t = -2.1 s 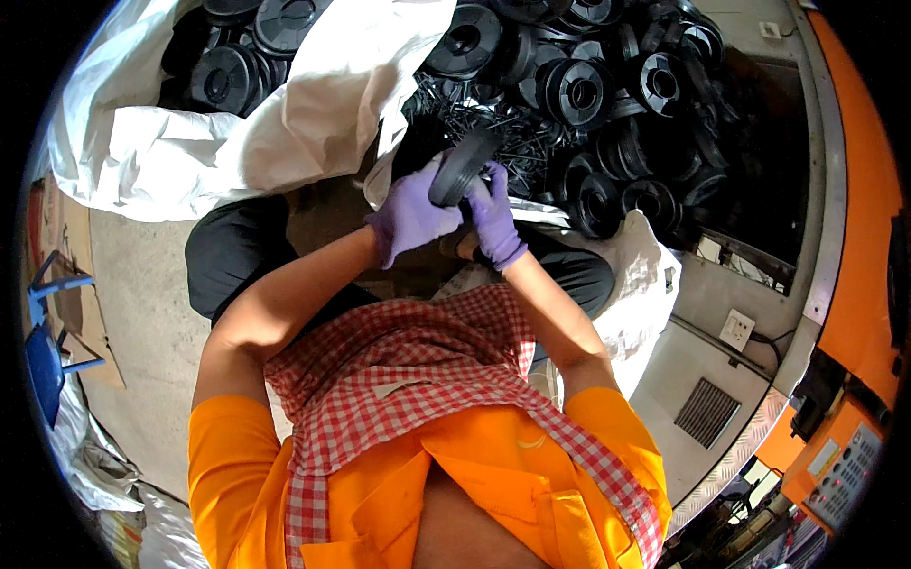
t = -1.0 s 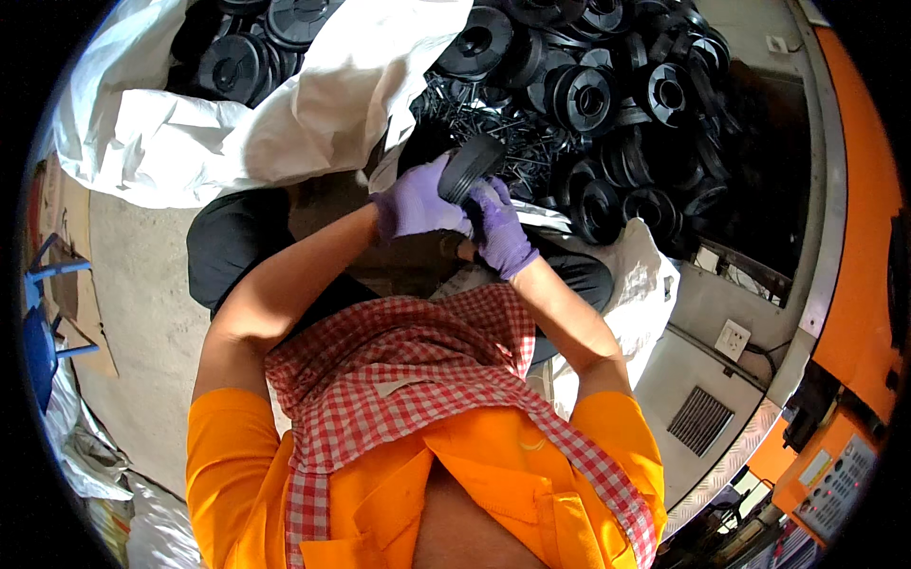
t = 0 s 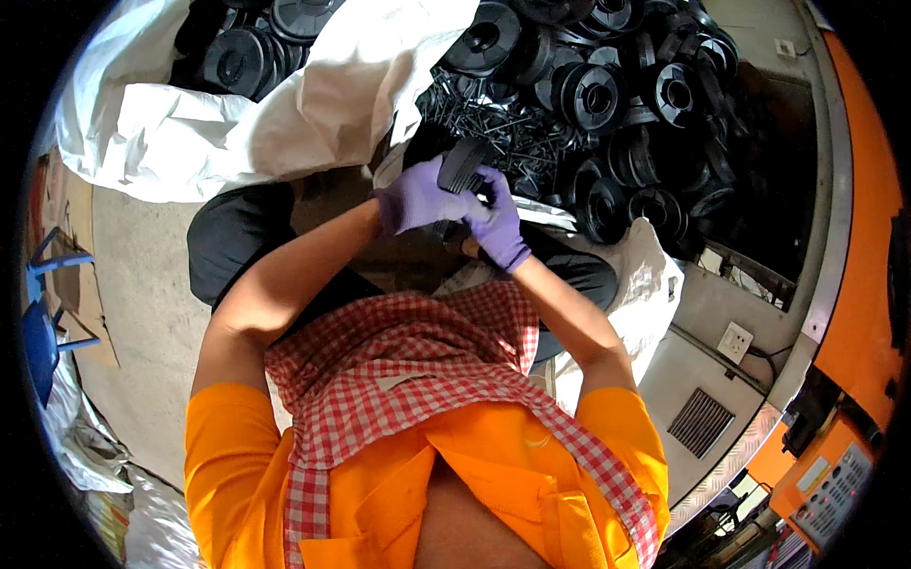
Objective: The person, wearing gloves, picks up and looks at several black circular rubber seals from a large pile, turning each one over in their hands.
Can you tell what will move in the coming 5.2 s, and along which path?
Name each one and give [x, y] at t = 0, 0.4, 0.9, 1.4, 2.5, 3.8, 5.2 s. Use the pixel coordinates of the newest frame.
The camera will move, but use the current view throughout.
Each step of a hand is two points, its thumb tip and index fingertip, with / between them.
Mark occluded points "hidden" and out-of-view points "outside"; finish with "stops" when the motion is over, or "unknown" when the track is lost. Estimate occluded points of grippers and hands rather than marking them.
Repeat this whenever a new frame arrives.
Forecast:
black ribbed round plastic part: [461, 171] [440, 193] [467, 167] [469, 166] hidden hidden hidden
bunch of thin black plastic scraps: [463, 114] [463, 114] [463, 114] [463, 114] [485, 116] [479, 117] [653, 157]
left hand: [468, 210]/[471, 174] [447, 210]/[467, 184] [474, 220]/[465, 153] [470, 208]/[469, 152] [330, 9]/outside [360, 16]/outside [347, 11]/[346, 1]
right hand: [459, 202]/[469, 175] [446, 216]/[456, 178] [483, 174]/[475, 155] [477, 178]/[479, 162] [426, 145]/[454, 109] [440, 137]/[464, 108] [677, 152]/[665, 128]

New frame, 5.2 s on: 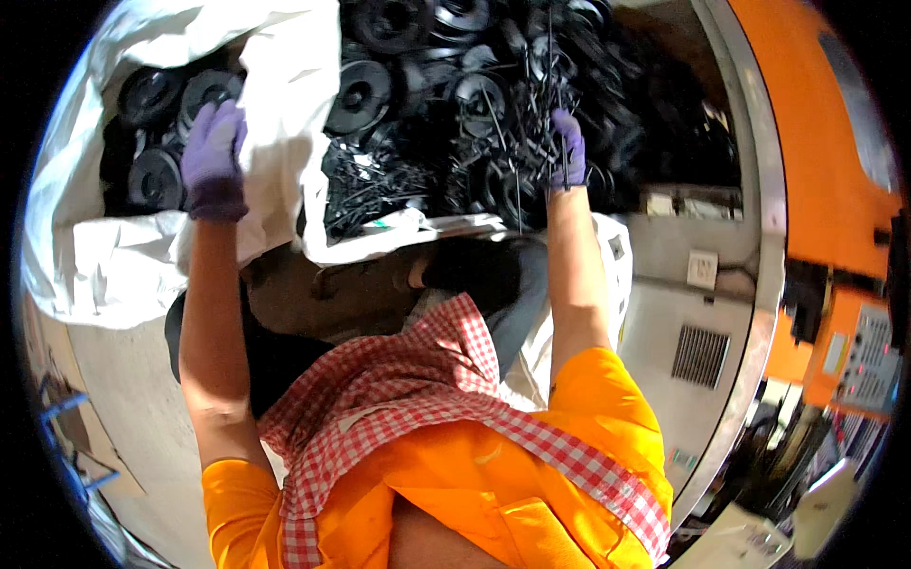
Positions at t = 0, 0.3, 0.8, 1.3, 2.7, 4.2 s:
bunch of thin black plastic scraps: [532, 131] [687, 231] [650, 334] [569, 368] hidden hidden
bunch of thin black plastic scraps: [373, 182] [373, 182] [373, 182] [373, 182] [385, 165] [399, 170]
left hand: [224, 114]/[222, 103] [213, 133]/[212, 114] [550, 359]/[578, 363] [544, 374]/[565, 384] [289, 84]/[299, 76] [295, 80]/[303, 75]
right hand: [560, 115]/[543, 98] [712, 222]/[703, 197] [662, 319]/[662, 307] [516, 379]/[515, 358] [352, 198]/[359, 161] [395, 191]/[385, 169]

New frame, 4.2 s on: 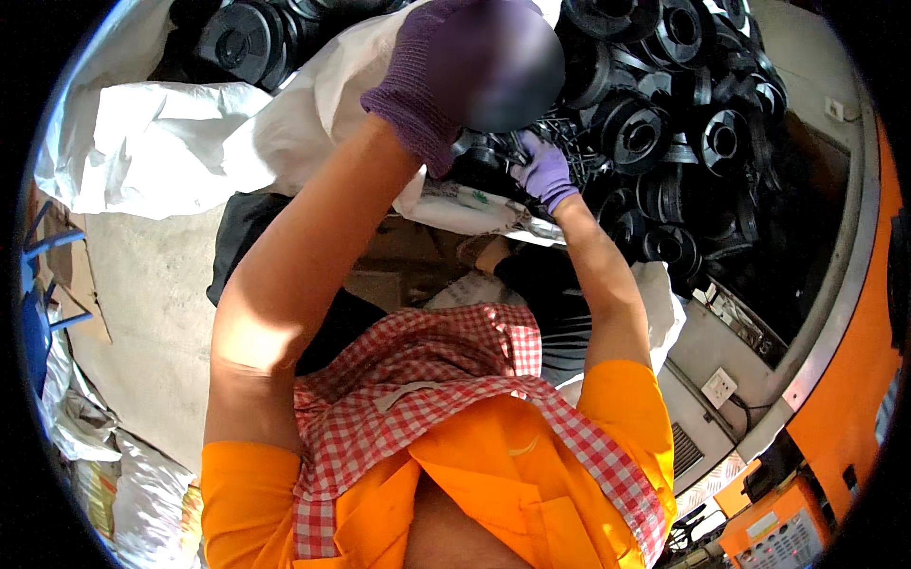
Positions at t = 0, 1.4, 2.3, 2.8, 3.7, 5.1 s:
bunch of thin black plastic scraps: hidden [574, 196] [535, 143] [547, 142] [640, 174] [597, 386]
black threaded round plastic part: hidden hidden hidden hidden [658, 132] [662, 377]
left hand: [527, 25]/[535, 22] [474, 144]/[476, 135] [512, 194]/[509, 180] [509, 195]/[504, 180] [560, 164]/[570, 81] [637, 385]/[666, 370]
right hand: [511, 167]/[513, 139] [601, 415]/[618, 394] [537, 171]/[538, 136] [541, 165]/[536, 150] [648, 196]/[649, 174] [586, 416]/[590, 413]

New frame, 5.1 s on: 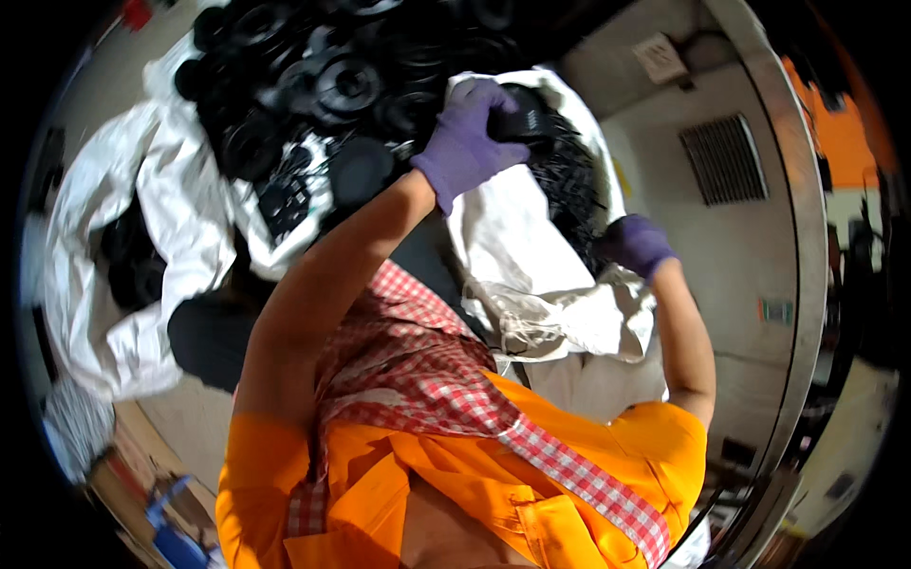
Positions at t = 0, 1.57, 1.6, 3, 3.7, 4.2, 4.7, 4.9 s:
black threaded round plastic part: [518, 117] [250, 153] [251, 153] [265, 173] [264, 174] [254, 164] [253, 169] [268, 179]
small clump of black plastic scraps: hidden hidden hidden hidden hidden [354, 282] [684, 173] hidden
left hand: [518, 153]/[505, 108] [260, 161]/[240, 144] [260, 161]/[241, 146] [273, 187]/[255, 163] [269, 191]/[254, 160] [259, 176]/[241, 157] [253, 176]/[247, 159] [272, 184]/[266, 168]
right hand: [603, 248]/[610, 242] [377, 280]/[382, 279] [377, 281]/[382, 281] [379, 280]/[382, 279] [370, 283]/[372, 282] [362, 282]/[347, 279] [670, 181]/[678, 162] [648, 222]/[648, 186]

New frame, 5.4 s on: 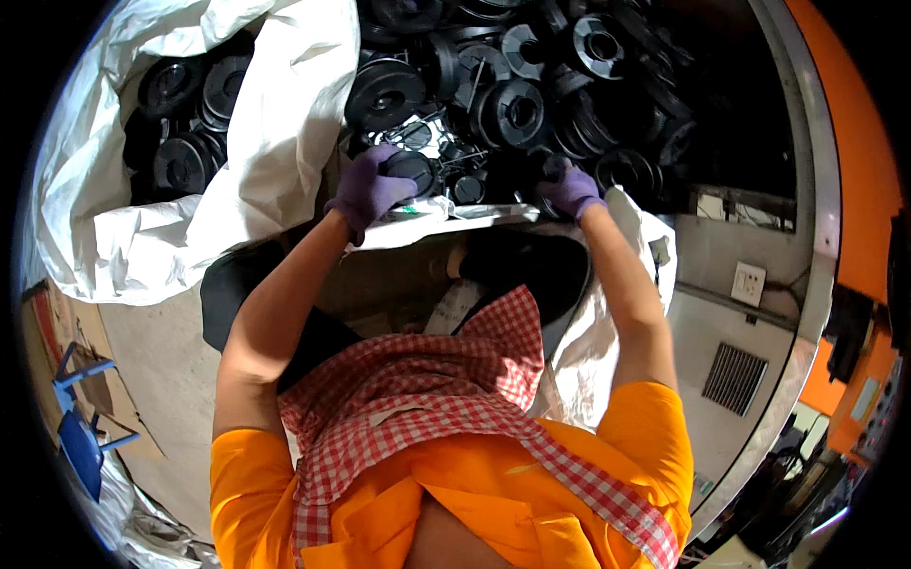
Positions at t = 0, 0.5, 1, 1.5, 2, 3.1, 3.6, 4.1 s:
black threaded round plastic part: [407, 174] [415, 197] [407, 205] [480, 139] [492, 137] [380, 200] [373, 183] [395, 193]
black round spool with center hole: [548, 174] [489, 166] [463, 171] stops
left hand: [407, 187]/[396, 160] [413, 199]/[406, 182] [418, 208]/[412, 190] [385, 141]/[387, 130] [431, 144]/[425, 89] [391, 244]/[390, 200] [386, 228]/[381, 181] [401, 242]/[386, 181]
right hand: [536, 183]/[553, 167] [462, 192]/[475, 161] [425, 213]/[415, 178] [492, 128]/[489, 121] [497, 125]/[492, 114] [391, 232]/[391, 200] [379, 215]/[386, 180] [392, 211]/[396, 192]

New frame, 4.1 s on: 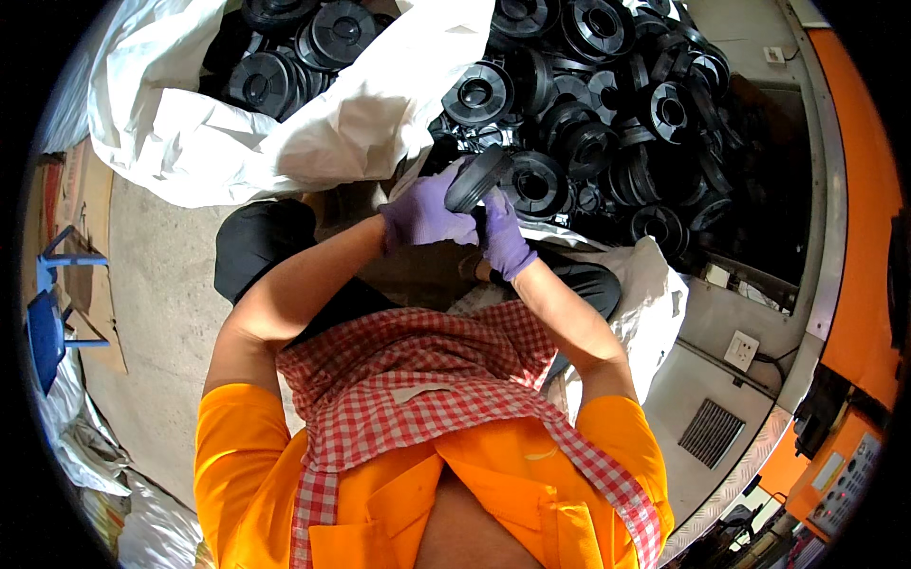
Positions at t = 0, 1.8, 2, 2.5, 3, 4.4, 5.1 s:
black threaded round plastic part: [477, 181] [443, 221] [463, 192] [479, 183] hidden hidden hidden
black ribbed round plastic part: hidden hidden hidden hidden hidden [465, 210] [479, 174]
left hand: [473, 224]/[472, 168] [449, 228]/[466, 210] [466, 223]/[477, 186] [475, 226]/[473, 170] [426, 101]/[414, 70] [479, 210]/[493, 189] [487, 216]/[487, 167]
right hand: [470, 196]/[473, 181] [456, 243]/[453, 210] [464, 210]/[464, 196] [485, 190]/[475, 179] [509, 214]/[533, 183] [475, 233]/[474, 198] [477, 206]/[492, 172]

